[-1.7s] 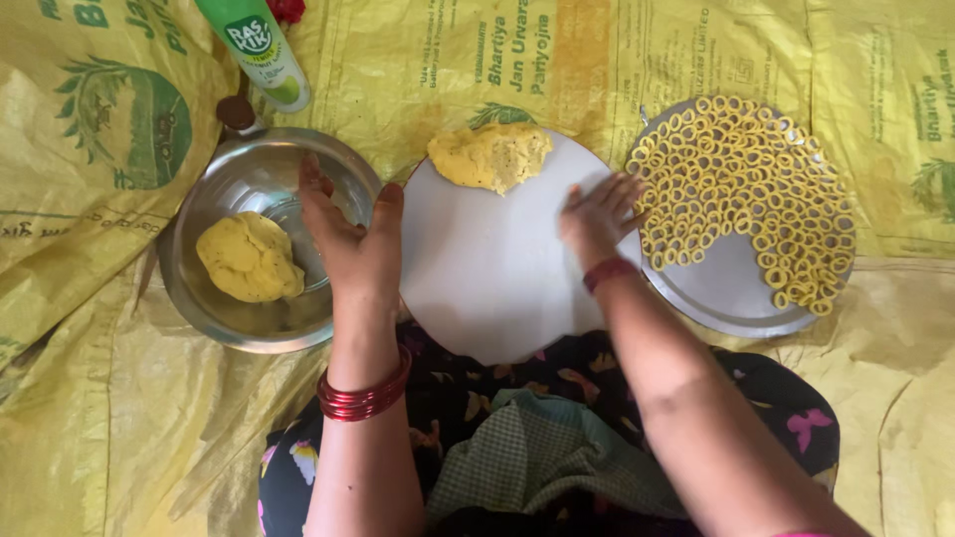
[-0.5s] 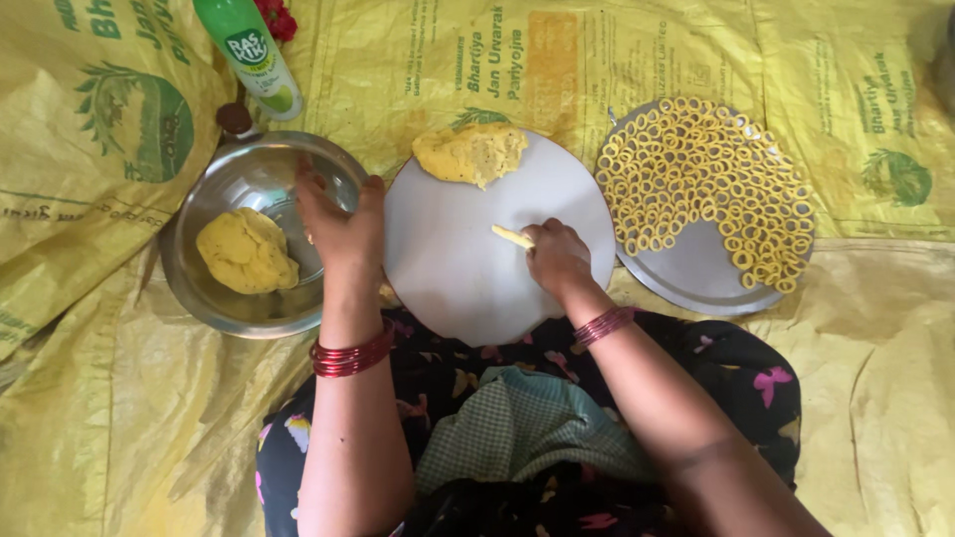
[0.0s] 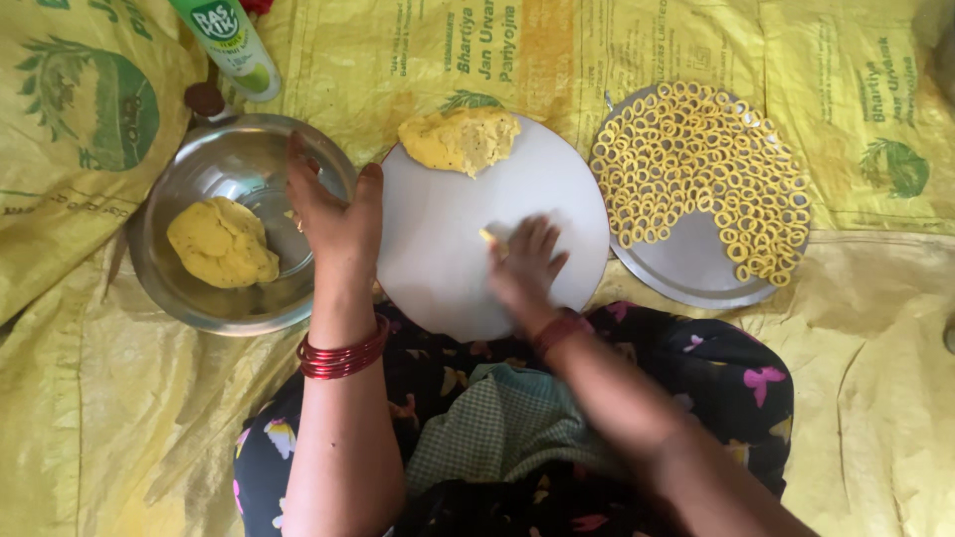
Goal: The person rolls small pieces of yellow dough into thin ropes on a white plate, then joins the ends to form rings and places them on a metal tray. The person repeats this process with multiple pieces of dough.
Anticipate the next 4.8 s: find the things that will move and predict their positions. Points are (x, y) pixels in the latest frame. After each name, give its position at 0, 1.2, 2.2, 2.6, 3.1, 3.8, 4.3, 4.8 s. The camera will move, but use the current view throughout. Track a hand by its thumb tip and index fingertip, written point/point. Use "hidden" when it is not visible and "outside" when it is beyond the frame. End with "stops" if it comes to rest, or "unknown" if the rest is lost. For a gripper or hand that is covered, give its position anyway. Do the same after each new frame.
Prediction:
long yellow dough rope: (504, 246) (508, 267) (515, 261) (517, 262) (538, 218) (531, 259) (538, 231) (536, 228)
left hand: (371, 171)/(291, 136) (379, 172)/(298, 135) (378, 173)/(299, 138) (383, 177)/(305, 141) (391, 175)/(312, 133) (388, 180)/(311, 144) (389, 177)/(314, 139) (398, 179)/(318, 138)
right hand: (490, 242)/(528, 217) (460, 260)/(500, 225) (516, 221)/(545, 191) (511, 265)/(553, 243) (545, 167)/(590, 145) (594, 197)/(619, 184) (547, 199)/(587, 177) (533, 200)/(550, 163)

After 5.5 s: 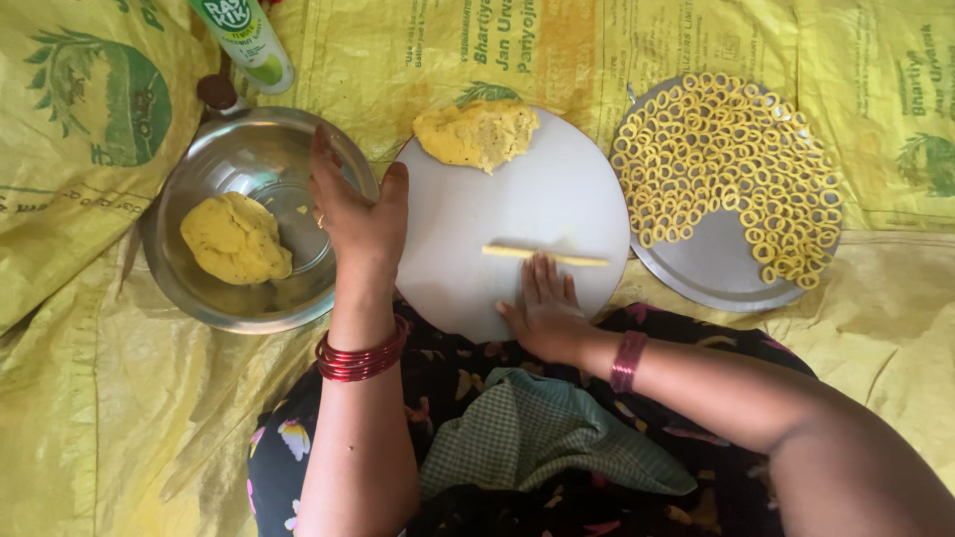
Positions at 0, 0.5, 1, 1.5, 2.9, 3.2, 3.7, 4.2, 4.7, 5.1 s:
long yellow dough rope: (545, 255) (549, 216) (545, 249) (543, 227) (542, 241) (538, 217) (537, 252) (536, 209) (538, 244) (535, 209)
right hand: (504, 301)/(530, 259) (503, 227)/(532, 181) (487, 295)/(512, 244) (474, 258)/(503, 207) (452, 283)/(472, 233) (447, 239)/(470, 191) (464, 314)/(489, 266) (466, 232)/(486, 186) (463, 299)/(486, 248) (448, 234)/(471, 186)

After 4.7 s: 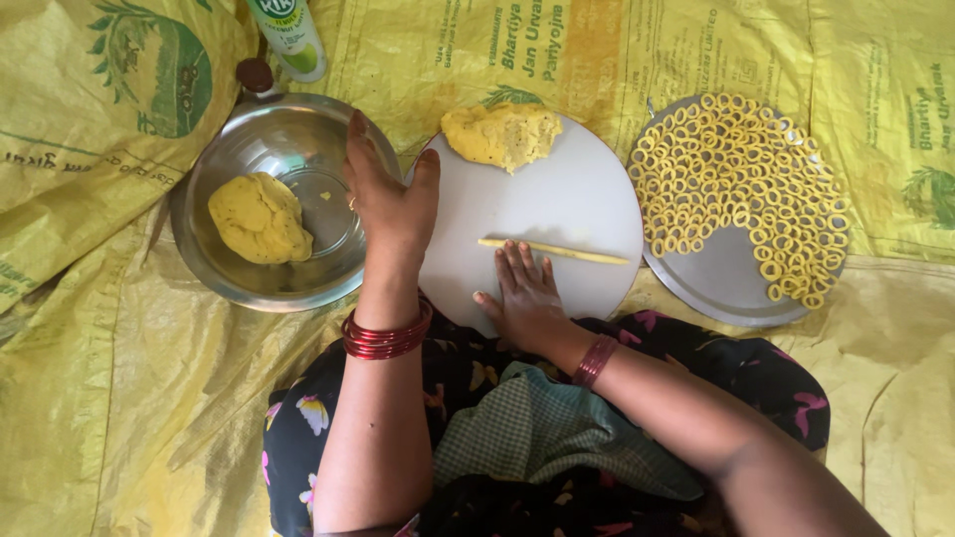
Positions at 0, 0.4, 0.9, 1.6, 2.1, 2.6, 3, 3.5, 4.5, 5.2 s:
long yellow dough rope: (554, 249) (552, 216) (551, 255) (545, 242) (544, 250) (551, 225) (553, 244) (552, 208) (548, 207) (543, 244)
right hand: (478, 297)/(503, 249) (467, 232)/(492, 188) (473, 306)/(494, 256) (456, 283)/(475, 232) (486, 291)/(519, 246) (495, 247)/(519, 199) (508, 299)/(537, 255) (525, 224)/(552, 185) (497, 224)/(523, 183) (477, 297)/(506, 250)

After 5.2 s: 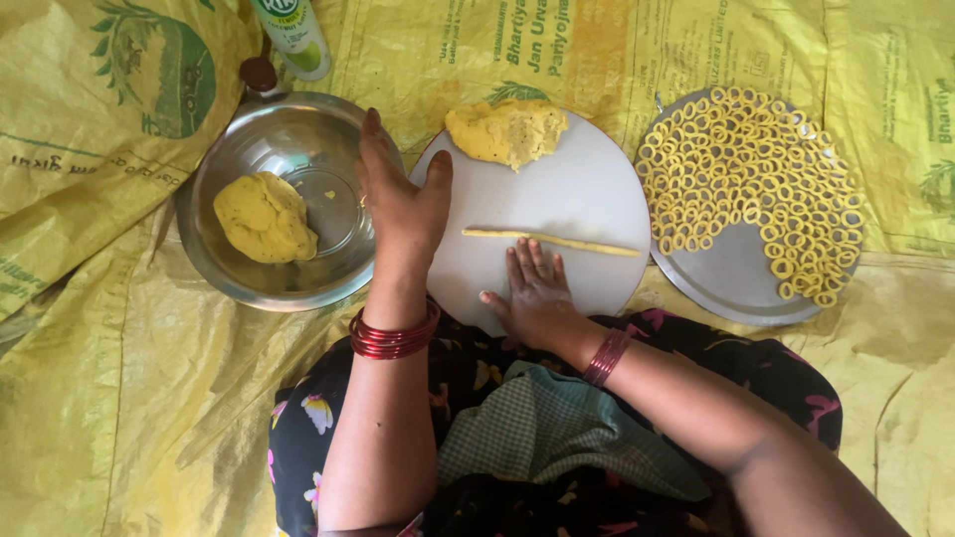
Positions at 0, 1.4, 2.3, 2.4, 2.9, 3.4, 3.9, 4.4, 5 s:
long yellow dough rope: (552, 240) (547, 213) (547, 232) (551, 218) (549, 230) (556, 232) (569, 237) stops
short yellow dough rope: hidden hidden hidden hidden hidden hidden (466, 241) (472, 244) (595, 257)
left hand: (441, 158)/(366, 110) (440, 158)/(362, 112) (441, 158)/(363, 110) (441, 157)/(363, 110) (440, 156)/(358, 109) (443, 157)/(361, 109) (444, 157)/(370, 111) (459, 256)/(454, 250) (585, 262)/(577, 251)
right hand: (486, 295)/(515, 247) (456, 233)/(478, 184) (441, 244)/(456, 192) (440, 241)/(454, 187) (462, 325)/(474, 268) (435, 267)/(444, 212) (460, 327)/(462, 270) (648, 222)/(594, 228) (602, 225)/(570, 238)

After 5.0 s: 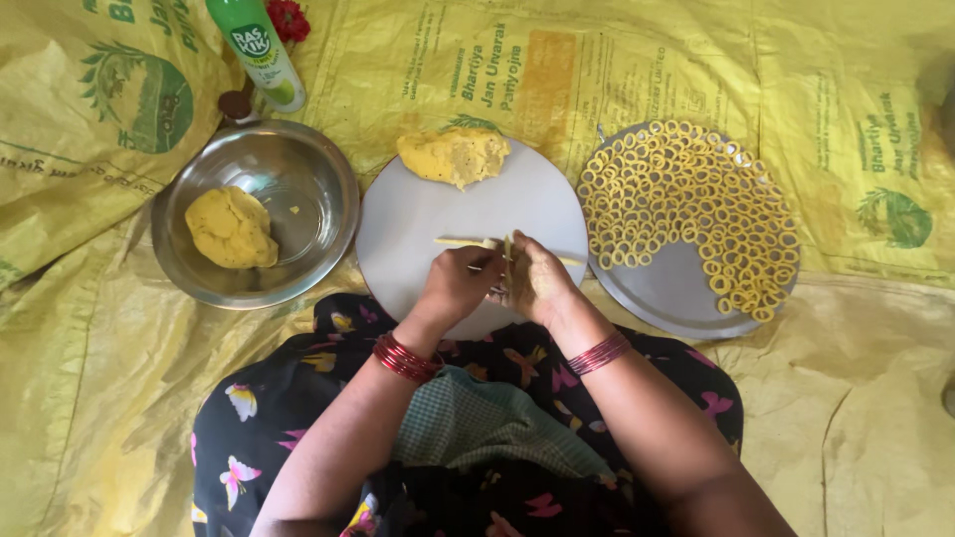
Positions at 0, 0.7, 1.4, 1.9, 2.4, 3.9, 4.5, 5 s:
long yellow dough rope: (510, 248) (510, 248) (510, 248) (510, 248) (510, 248) (438, 192) (433, 201) (433, 200)
short yellow dough rope: (507, 258) (509, 262) hidden hidden hidden (442, 270) (438, 266) (524, 229)
left hand: (496, 261)/(493, 253) (442, 217)/(516, 206) (445, 220)/(500, 189) (432, 216)/(501, 206) (448, 228)/(448, 230) (363, 174)/(373, 190) (383, 193)/(378, 209) (376, 182)/(371, 205)
right hand: (519, 231)/(492, 243) (528, 201)/(549, 155) (470, 247)/(490, 188) (487, 223)/(509, 169) (591, 178)/(535, 186) (432, 187)/(436, 177) (438, 277)/(455, 273) (535, 229)/(535, 228)

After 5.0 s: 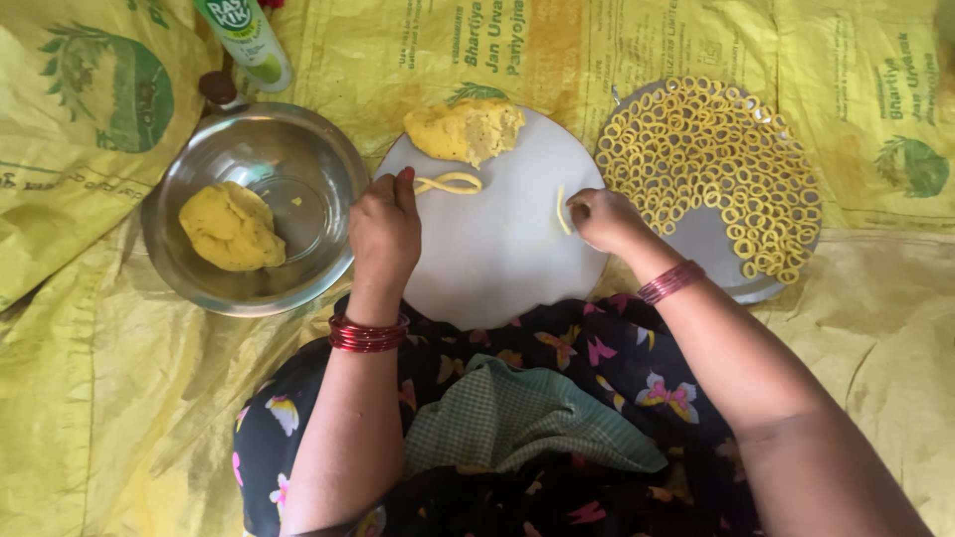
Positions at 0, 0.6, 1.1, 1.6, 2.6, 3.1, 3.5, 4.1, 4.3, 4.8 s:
short yellow dough rope: (561, 210) (558, 205) (537, 225) (540, 223) (539, 228) (530, 240) (550, 216) (529, 239) (540, 219) (514, 251)
left hand: (408, 175)/(403, 200) (433, 223)/(427, 224) (438, 213)/(414, 223) (445, 238)/(426, 235) (439, 228)/(418, 236) (425, 216)/(410, 223) (418, 233)/(425, 231) (421, 232)/(421, 228) (420, 230)/(422, 230) (433, 244)/(424, 238)
right hand: (572, 209)/(568, 206) (557, 215)/(565, 207) (560, 234)/(579, 214) (498, 265)/(528, 226) (505, 252)/(540, 217) (476, 298)/(500, 251) (512, 240)/(539, 199) (488, 272)/(510, 224) (502, 243)/(530, 197) (470, 294)/(485, 242)

